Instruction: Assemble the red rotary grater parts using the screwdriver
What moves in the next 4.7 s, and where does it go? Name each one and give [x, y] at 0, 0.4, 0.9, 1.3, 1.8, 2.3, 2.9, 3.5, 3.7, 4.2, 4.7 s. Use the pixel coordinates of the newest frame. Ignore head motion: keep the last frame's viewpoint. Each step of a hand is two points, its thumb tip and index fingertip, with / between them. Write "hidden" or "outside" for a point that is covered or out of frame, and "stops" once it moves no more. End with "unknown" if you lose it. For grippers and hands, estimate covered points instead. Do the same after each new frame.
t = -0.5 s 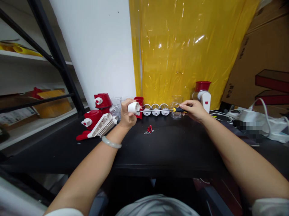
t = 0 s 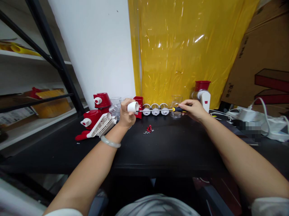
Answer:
white crank handle with red grip: [133, 108] [134, 108] [137, 109] [137, 113] [136, 120] [136, 122] [135, 123] [136, 125] [136, 125] [136, 122] [137, 119]
left hand: [133, 107]/[132, 103] [135, 111]/[133, 102] [141, 105]/[140, 103] [141, 105]/[141, 105] [143, 107]/[143, 109] [144, 107]/[143, 110] [143, 108]/[143, 110] [143, 107]/[143, 112] [142, 108]/[143, 113] [144, 107]/[144, 110] [144, 108]/[143, 109]
right hand: [178, 105]/[179, 108] [178, 106]/[179, 107] [178, 106]/[180, 108] [177, 107]/[179, 109] [177, 108]/[179, 110] [179, 102]/[179, 112] [178, 104]/[185, 113] [180, 104]/[185, 112] [181, 105]/[185, 112] [177, 106]/[179, 113] [176, 106]/[181, 118]

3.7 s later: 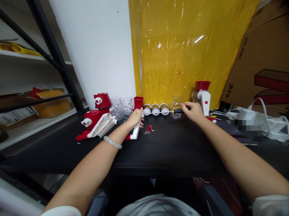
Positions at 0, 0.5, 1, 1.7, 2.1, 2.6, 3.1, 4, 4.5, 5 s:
white crank handle with red grip: [137, 125] [136, 122] [137, 119] [136, 124] [136, 126] [137, 121] [137, 117] [135, 125] [138, 110] [136, 109]
left hand: [143, 108]/[143, 113] [145, 107]/[144, 110] [144, 108]/[144, 109] [143, 107]/[143, 111] [143, 109]/[144, 115] [144, 107]/[144, 109] [142, 105]/[143, 106] [142, 106]/[143, 110] [141, 107]/[141, 103] [137, 104]/[139, 102]
right hand: [181, 105]/[185, 112] [177, 106]/[180, 113] [176, 107]/[181, 118] [182, 105]/[184, 112] [182, 107]/[185, 113] [185, 100]/[184, 104] [180, 104]/[183, 113] [186, 104]/[189, 110] [178, 104]/[181, 113] [181, 100]/[184, 103]

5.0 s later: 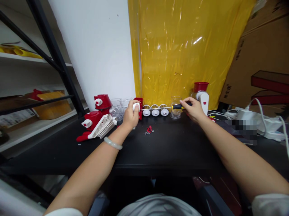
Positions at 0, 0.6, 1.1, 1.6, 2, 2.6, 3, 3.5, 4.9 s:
left hand: [137, 105]/[139, 103] [137, 109]/[138, 102] [136, 118]/[132, 106] [139, 120]/[137, 108] [140, 116]/[138, 106] [141, 113]/[141, 104] [141, 112]/[140, 103] [138, 109]/[138, 101] [136, 105]/[138, 103]
right hand: [180, 101]/[183, 104] [180, 101]/[181, 107] [193, 92]/[191, 98] [192, 92]/[191, 100] [185, 99]/[185, 101] [185, 100]/[183, 102] [183, 101]/[183, 107] [182, 107]/[183, 103] [181, 105]/[181, 102]

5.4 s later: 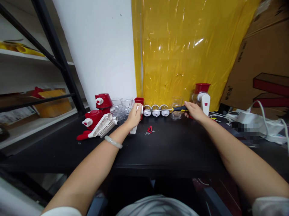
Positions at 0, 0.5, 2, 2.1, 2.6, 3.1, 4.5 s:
right hand: [184, 101]/[182, 107] [181, 106]/[181, 104] [179, 108]/[179, 105] [178, 108]/[179, 105] [181, 105]/[183, 102] [182, 102]/[182, 105] [182, 103]/[183, 104]

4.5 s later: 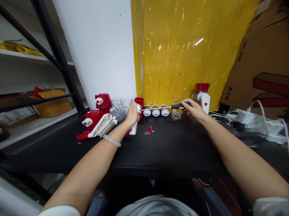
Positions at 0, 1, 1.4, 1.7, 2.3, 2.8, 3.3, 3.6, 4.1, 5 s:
white crank handle with red grip: [135, 122] [137, 121] [136, 118] [135, 112] [134, 110] [133, 108] [130, 108] stops
left hand: [137, 102]/[140, 107] [143, 114]/[140, 105] [142, 112]/[139, 103] [139, 110]/[136, 100] [138, 109]/[136, 100] [140, 108]/[133, 97] [138, 106]/[130, 102] [137, 106]/[128, 101] [136, 106]/[129, 101] [134, 106]/[128, 100]
right hand: [182, 103]/[183, 104] [184, 101]/[185, 101] [191, 95]/[187, 99] [188, 97]/[186, 101] [187, 104]/[188, 99] [190, 96]/[191, 100] [189, 98]/[190, 99] [185, 104]/[188, 99] [191, 97]/[187, 100] [185, 103]/[187, 99]

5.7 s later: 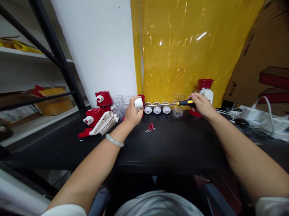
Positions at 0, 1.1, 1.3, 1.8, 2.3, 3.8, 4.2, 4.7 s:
white crank handle with red grip: [138, 107] [140, 117] stops
left hand: [141, 108]/[140, 97] [144, 112]/[144, 104] stops
right hand: [190, 94]/[188, 101] [189, 96]/[187, 104] [186, 100]/[188, 108] [186, 104]/[187, 103] [186, 100]/[187, 108] [185, 102]/[187, 104] stops

